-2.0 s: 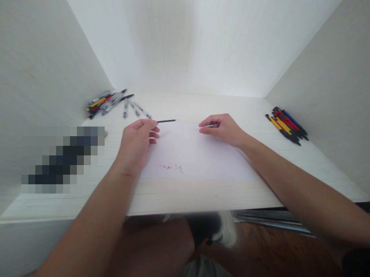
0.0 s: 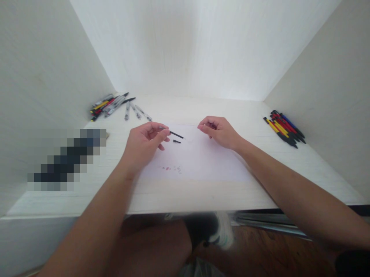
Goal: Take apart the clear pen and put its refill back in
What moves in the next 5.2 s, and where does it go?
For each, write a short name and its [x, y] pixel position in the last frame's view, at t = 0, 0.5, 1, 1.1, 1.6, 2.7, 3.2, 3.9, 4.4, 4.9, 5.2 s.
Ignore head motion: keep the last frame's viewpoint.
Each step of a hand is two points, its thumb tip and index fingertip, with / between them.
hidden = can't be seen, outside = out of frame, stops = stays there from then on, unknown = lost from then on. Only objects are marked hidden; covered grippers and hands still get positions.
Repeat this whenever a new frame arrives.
black ink refill: [173, 134] [150, 127] [152, 132] [155, 134] [162, 138] [162, 142] [164, 132] [137, 128] [136, 145] [143, 154] [143, 154]
clear pen barrel with clip: [210, 125] [206, 137] [204, 141] [204, 140] [203, 143] [205, 139] stops
left hand: [170, 131]/[168, 130] [148, 124]/[144, 124] [148, 130]/[145, 129] [150, 131]/[148, 130] [152, 141]/[155, 139] [147, 147]/[155, 145] [152, 140]/[159, 138] [148, 138]/[146, 134] [147, 155]/[149, 152] [149, 164]/[151, 164] [149, 163]/[151, 163]
right hand: [200, 127]/[200, 130] [197, 140]/[194, 139] [197, 144]/[194, 145] [197, 144]/[193, 146] [191, 150]/[190, 146] [196, 142]/[194, 143] stops

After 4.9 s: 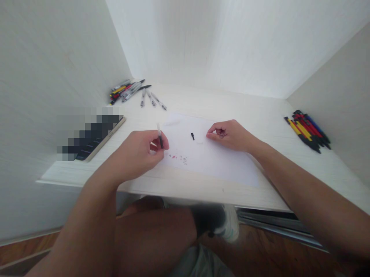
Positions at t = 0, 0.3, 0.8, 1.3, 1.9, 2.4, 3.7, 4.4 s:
black ink refill: [161, 140] [161, 140] [162, 141] [159, 138] [165, 137] [169, 140] [156, 155] [156, 155]
clear pen barrel with clip: [221, 133] [220, 133] [220, 133] [220, 133] [220, 137] [220, 134] [207, 145] [207, 145]
left hand: [166, 150]/[167, 150] [166, 149]/[166, 150] [168, 149]/[166, 151] [165, 148]/[164, 147] [164, 143]/[165, 144] [158, 144]/[168, 140] [188, 142]/[198, 147] [190, 141]/[199, 142]
right hand: [211, 135]/[209, 137] [211, 135]/[208, 136] [211, 135]/[208, 136] [210, 135]/[208, 136] [209, 146]/[208, 141] [206, 136]/[210, 141] [204, 145]/[202, 149] [206, 146]/[204, 150]

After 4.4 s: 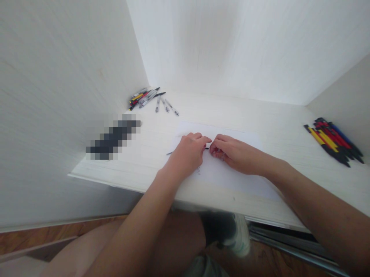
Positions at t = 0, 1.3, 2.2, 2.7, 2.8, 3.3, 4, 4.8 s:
clear pen barrel with clip: [218, 152] [220, 147] [230, 139] stops
black pen plunger: [206, 148] [209, 144] [210, 138] [210, 139] [210, 139] [211, 140] [214, 141] [213, 141]
left hand: [201, 146]/[210, 148] [201, 143]/[213, 137] [206, 137]/[212, 133] [209, 139]/[213, 135] [210, 139]/[212, 134] [208, 137]/[209, 132] [210, 141]/[216, 138] [212, 139]/[214, 142]
right hand: [216, 152]/[215, 156] [218, 147]/[215, 151] [223, 140]/[215, 137] [222, 141]/[214, 137] [222, 141]/[214, 137] [218, 139]/[215, 137] stops

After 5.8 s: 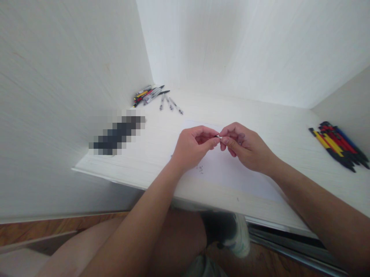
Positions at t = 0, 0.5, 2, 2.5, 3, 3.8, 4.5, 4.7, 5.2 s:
black ink refill: [173, 155] [173, 155] [173, 155] [173, 155] [179, 154] [188, 151] [192, 150] [195, 145] [204, 140]
clear pen barrel with clip: [234, 138] [233, 137] [228, 143] [229, 144] [230, 142] [232, 145] stops
left hand: [218, 140]/[223, 138] [219, 137]/[218, 135] [217, 138]/[222, 135] [218, 141]/[225, 138] [196, 138]/[208, 127] [177, 147]/[186, 145] [176, 147]/[191, 145] [178, 144]/[194, 141] [192, 136]/[201, 138]
right hand: [223, 139]/[221, 138] [222, 139]/[221, 138] [217, 144]/[222, 148] [217, 144]/[218, 148] [220, 140]/[220, 146] [228, 130]/[223, 142] [226, 132]/[224, 144] stops

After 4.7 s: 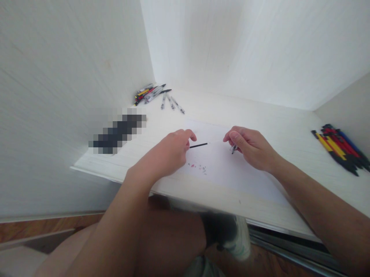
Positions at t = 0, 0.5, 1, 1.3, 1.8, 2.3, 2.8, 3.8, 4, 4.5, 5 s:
black ink refill: [198, 145] [208, 140] [211, 132] [212, 131] [212, 129] [211, 124] [212, 125] [223, 137] [230, 145] stops
clear pen barrel with clip: [234, 148] [235, 149] [237, 143] [237, 143] [237, 140] [232, 139] [233, 140] [234, 146] [235, 149] stops
left hand: [180, 144]/[196, 141] [195, 136]/[204, 138] [201, 124]/[201, 120] [202, 122]/[205, 119] [212, 118]/[212, 121] [209, 115]/[210, 117] [210, 115]/[211, 119] [222, 129]/[222, 131] [230, 140]/[230, 139] [233, 143]/[232, 144] [232, 144]/[229, 148]
right hand: [229, 133]/[227, 144] [227, 135]/[226, 145] [224, 142]/[229, 153] [224, 144]/[230, 155] [225, 143]/[229, 154] [222, 143]/[230, 153] [222, 143]/[230, 153] [220, 147]/[229, 154] [219, 150]/[221, 152] [219, 151]/[224, 158] [220, 151]/[226, 158]

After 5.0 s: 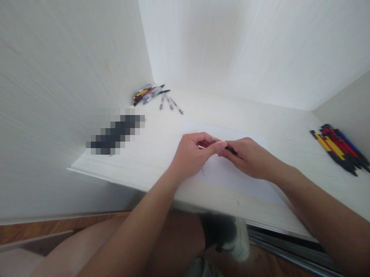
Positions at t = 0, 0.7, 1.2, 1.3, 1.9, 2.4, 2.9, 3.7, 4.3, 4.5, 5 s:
black ink refill: [228, 148] [229, 147] [229, 138] [229, 138] [229, 139] [227, 141] [226, 143] [226, 145] [227, 148] stops
translucent pen grip section: hidden hidden hidden hidden [194, 131] [200, 128] [200, 131] [209, 137] [218, 144] stops
left hand: [229, 144]/[227, 149] [228, 144]/[226, 145] [193, 142]/[196, 127] [187, 143]/[191, 128] [186, 134]/[192, 127] [190, 126]/[195, 116] [190, 128]/[197, 122] [200, 132]/[206, 130] [212, 137]/[214, 142] [212, 139]/[214, 142] [212, 144]/[218, 140]
right hand: [218, 151]/[224, 158] [218, 150]/[224, 156] [219, 144]/[227, 152] [220, 144]/[227, 152] [220, 143]/[228, 151] [219, 145]/[230, 154] [218, 148]/[229, 156] [216, 149]/[229, 158] [215, 152]/[230, 160] [215, 153]/[229, 160] [216, 153]/[227, 162]

